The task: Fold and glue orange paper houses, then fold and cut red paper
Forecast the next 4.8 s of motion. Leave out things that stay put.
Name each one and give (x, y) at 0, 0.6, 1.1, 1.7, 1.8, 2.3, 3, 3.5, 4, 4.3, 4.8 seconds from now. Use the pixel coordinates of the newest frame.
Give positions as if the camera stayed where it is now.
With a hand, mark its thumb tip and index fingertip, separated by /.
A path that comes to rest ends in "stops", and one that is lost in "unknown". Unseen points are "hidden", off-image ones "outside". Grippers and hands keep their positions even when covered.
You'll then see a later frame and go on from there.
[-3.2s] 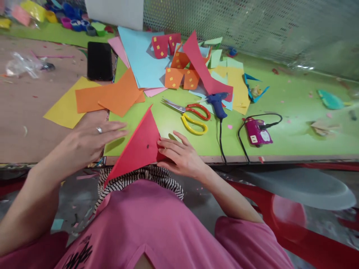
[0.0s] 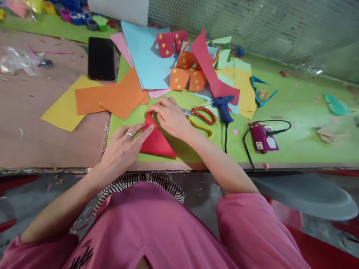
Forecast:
red folded paper triangle: (155, 142) (155, 141) (154, 139) (156, 140) (156, 140) (158, 139) (157, 138) (158, 139) (155, 138) (155, 137) (149, 135)
left hand: (139, 139)/(151, 127) (137, 140)/(149, 128) (137, 140)/(149, 127) (140, 141)/(147, 128) (141, 140)/(147, 128) (146, 142)/(147, 127) (145, 141)/(147, 126) (146, 142)/(150, 129) (146, 145)/(150, 136) (148, 142)/(149, 128) (146, 117)/(139, 115)
right hand: (158, 111)/(146, 112) (161, 109)/(147, 111) (161, 110)/(148, 107) (149, 110)/(150, 112) (148, 109)/(149, 112) (148, 108)/(148, 111) (156, 114)/(146, 114) (155, 113)/(145, 114) (167, 140)/(162, 132) (161, 148)/(161, 135) (158, 145)/(161, 132)

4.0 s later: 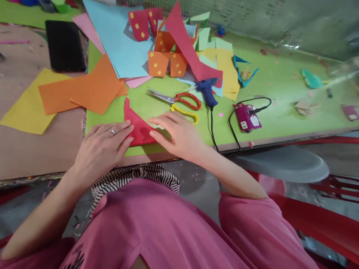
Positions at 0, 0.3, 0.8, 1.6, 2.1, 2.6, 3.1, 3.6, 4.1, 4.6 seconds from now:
red folded paper triangle: (138, 129) (139, 129) (134, 128) (130, 128) (150, 149) (148, 147) (148, 141) (157, 132) (157, 135) (153, 134)
left hand: (130, 138)/(134, 128) (132, 134)/(132, 120) (127, 109)/(120, 108) (128, 112)/(123, 108) (146, 131)/(141, 124) (145, 131)/(139, 128) (142, 127)/(140, 127) (138, 150)/(132, 140) (137, 153)/(130, 152) (132, 149)/(124, 138)
right hand: (150, 130)/(145, 123) (146, 139)/(145, 126) (143, 136)/(145, 122) (138, 139)/(140, 124) (142, 115)/(142, 116) (139, 112)/(144, 120) (130, 113)/(147, 123) (156, 92)/(160, 107) (155, 93)/(162, 108) (152, 97)/(160, 112)

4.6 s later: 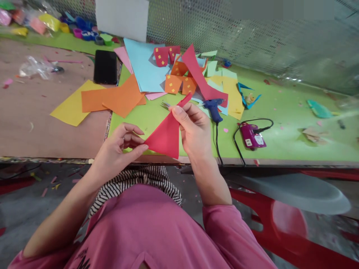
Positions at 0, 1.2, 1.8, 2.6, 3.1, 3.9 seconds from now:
red folded paper triangle: (167, 134) (150, 135) (146, 129) (144, 127) (156, 133) (134, 116)
left hand: (147, 145)/(141, 136) (145, 129)/(138, 129) (141, 122)/(135, 125) (145, 143)/(140, 140) (147, 145)/(138, 153) (141, 133)/(132, 129)
right hand: (172, 104)/(174, 118) (156, 134)/(161, 145) (147, 145)/(162, 152) (149, 145)/(155, 147) (149, 152)/(149, 149) (147, 135)/(149, 137)

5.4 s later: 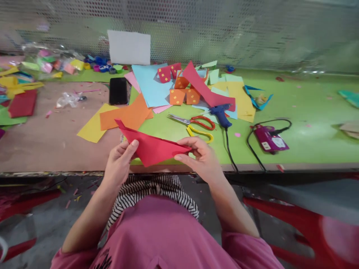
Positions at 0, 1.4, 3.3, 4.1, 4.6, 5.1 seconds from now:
red folded paper triangle: (151, 148) (147, 158) (134, 161) (148, 167) (148, 167) (146, 159)
left hand: (139, 140)/(141, 142) (124, 139)/(127, 144) unknown
right hand: (172, 155)/(175, 144) (169, 163)/(171, 156) (174, 169)/(183, 161) (174, 171)/(183, 165) (173, 169)/(180, 165) (170, 162)/(172, 158)

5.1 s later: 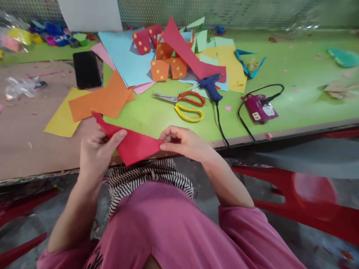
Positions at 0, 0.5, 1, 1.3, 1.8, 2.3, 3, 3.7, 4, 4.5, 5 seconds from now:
red folded paper triangle: (132, 146) (138, 130) (138, 130) (139, 130) (141, 130) (142, 130) (142, 129) (143, 130) (142, 130) stops
right hand: (158, 146)/(161, 141) (160, 132)/(162, 126) (161, 133)/(157, 131) (162, 134)/(157, 132) (162, 134)/(157, 132) (176, 129)/(170, 125) (161, 147)/(156, 138) (165, 144)/(155, 139) (165, 144)/(155, 138) (175, 142)/(163, 136) (175, 141)/(164, 136)

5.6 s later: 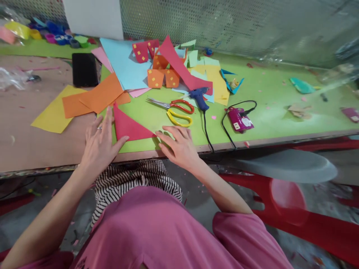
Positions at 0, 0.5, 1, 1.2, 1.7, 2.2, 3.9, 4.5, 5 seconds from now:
red folded paper triangle: (129, 127) (132, 144) (131, 132) (130, 126) (125, 122) (135, 136) (111, 111) (115, 114) (117, 115)
scissors with red and yellow handles: (171, 108) (171, 108) (171, 108) (170, 108) (175, 110) (165, 127) (152, 171) stops
left hand: (129, 134)/(109, 105) (115, 146)/(128, 152) (114, 130)/(124, 141) (110, 133)/(125, 136) (99, 131)/(111, 130) (109, 148)/(116, 139) (126, 129)/(118, 127) (129, 130)/(120, 134) (131, 131)/(122, 133)
right hand: (161, 144)/(155, 134) (186, 118)/(179, 106) (172, 125)/(158, 118) (178, 121)/(174, 106) (180, 118)/(182, 112) (142, 145)/(157, 132) (152, 195)/(152, 177) unknown

